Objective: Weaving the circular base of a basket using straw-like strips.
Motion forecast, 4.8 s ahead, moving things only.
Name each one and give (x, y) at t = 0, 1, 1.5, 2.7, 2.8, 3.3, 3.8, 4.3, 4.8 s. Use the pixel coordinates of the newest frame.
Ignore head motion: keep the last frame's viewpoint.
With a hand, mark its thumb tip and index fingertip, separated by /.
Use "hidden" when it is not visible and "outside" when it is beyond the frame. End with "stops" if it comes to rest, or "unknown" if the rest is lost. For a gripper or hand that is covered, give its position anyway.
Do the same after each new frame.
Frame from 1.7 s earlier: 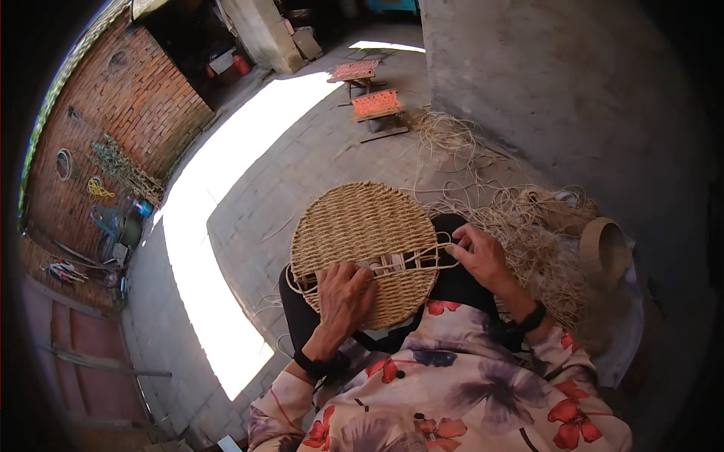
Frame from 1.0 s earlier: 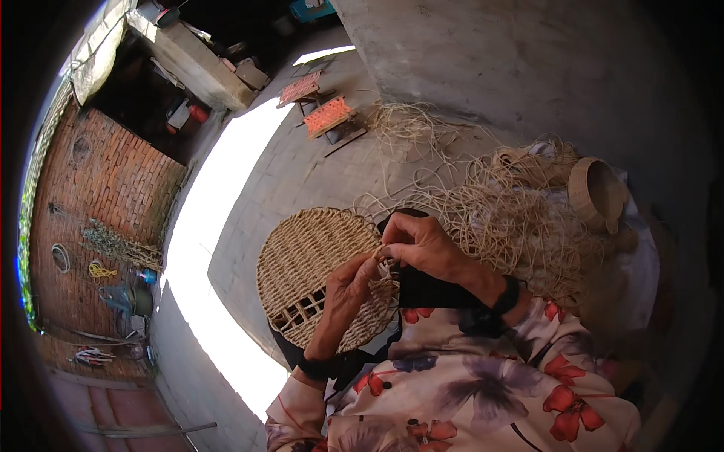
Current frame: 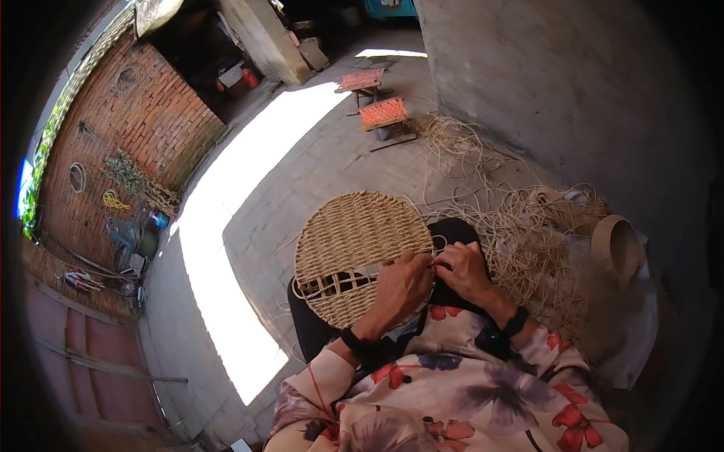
long straw weaving strand: (432, 261) (449, 260) (447, 259) (462, 253) (455, 257) (484, 253) (469, 252) (449, 273) (445, 264)
left hand: (421, 271)/(418, 272) (371, 278)/(370, 274) (385, 282)/(384, 279) (393, 283)/(392, 280) (394, 283)/(393, 279) (393, 284)/(394, 280) (389, 285)/(388, 281) (414, 283)/(418, 272) (427, 285)/(429, 274)
right hand: (436, 269)/(438, 268) (464, 264)/(465, 262) (458, 261)/(460, 254) (487, 251)/(486, 238) (462, 257)/(460, 244) (571, 246)/(576, 244) (516, 241)/(523, 242) (464, 275)/(467, 256) (455, 263)/(459, 259)

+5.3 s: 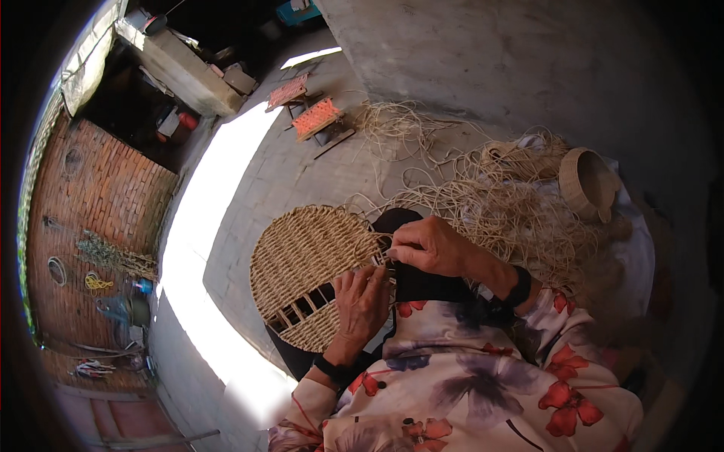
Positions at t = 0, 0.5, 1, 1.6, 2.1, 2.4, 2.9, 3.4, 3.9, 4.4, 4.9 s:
long straw weaving strand: (385, 257) (389, 263) (386, 258) (440, 232) (415, 254) (413, 243) (398, 259) (406, 218) (375, 255) (381, 250) (380, 251)
left hand: (385, 285)/(386, 268) (385, 281)/(387, 264) (385, 274)/(383, 258) (393, 265)/(392, 261) (378, 267)/(372, 267) (365, 274)/(357, 278) (359, 274)/(351, 278) (354, 279)/(345, 282) (365, 253)/(357, 254) (370, 279)/(370, 243) (363, 278)/(354, 254)
right hand: (395, 258)/(398, 254) (403, 273)/(395, 267) (396, 267)/(396, 259) (503, 177)/(508, 164) (444, 254)/(443, 246) (454, 225)/(464, 220) (411, 269)/(420, 252) (499, 218)/(509, 220) (388, 303)/(375, 265) (386, 295)/(385, 279) (389, 235)/(393, 235)

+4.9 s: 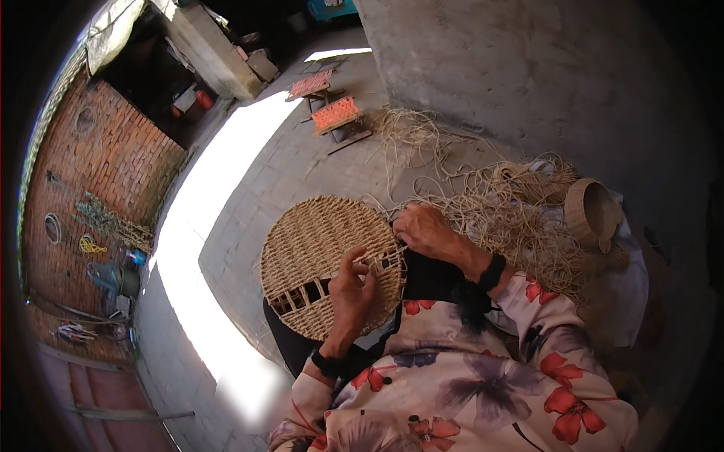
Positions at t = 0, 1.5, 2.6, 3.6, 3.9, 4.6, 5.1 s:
long straw weaving strand: (390, 250) (358, 269) (303, 283) (334, 280) (302, 288) (306, 288) (336, 280)
left hand: (371, 273)/(365, 249) (350, 284)/(353, 250) (261, 290)/(257, 280) (326, 288)/(332, 253) (275, 294)/(269, 270) (292, 302)/(287, 272) (295, 295)/(299, 278)
right hand: (400, 235)/(404, 235) (366, 267)/(368, 264) (337, 249)/(334, 242) (336, 281)/(339, 274) (346, 248)/(349, 240) (317, 285)/(321, 280) (397, 224)/(391, 214)

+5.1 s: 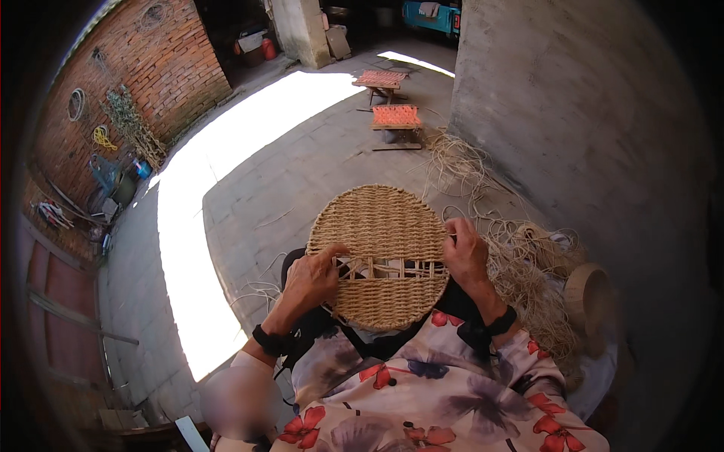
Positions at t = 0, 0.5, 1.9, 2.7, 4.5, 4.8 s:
long straw weaving strand: (379, 267) (376, 275) (304, 271) (322, 279) (338, 279) (314, 285)
left hand: (333, 267)/(343, 252) (330, 285)/(337, 267) (288, 269)/(278, 257) (308, 281)/(301, 279) (318, 269)/(319, 261) (383, 282)/(386, 277)
right hand: (451, 238)/(450, 227) (460, 255)/(462, 252) (461, 255)/(464, 252) (458, 256)/(462, 254) (458, 252)/(460, 247) (421, 284)/(412, 274)

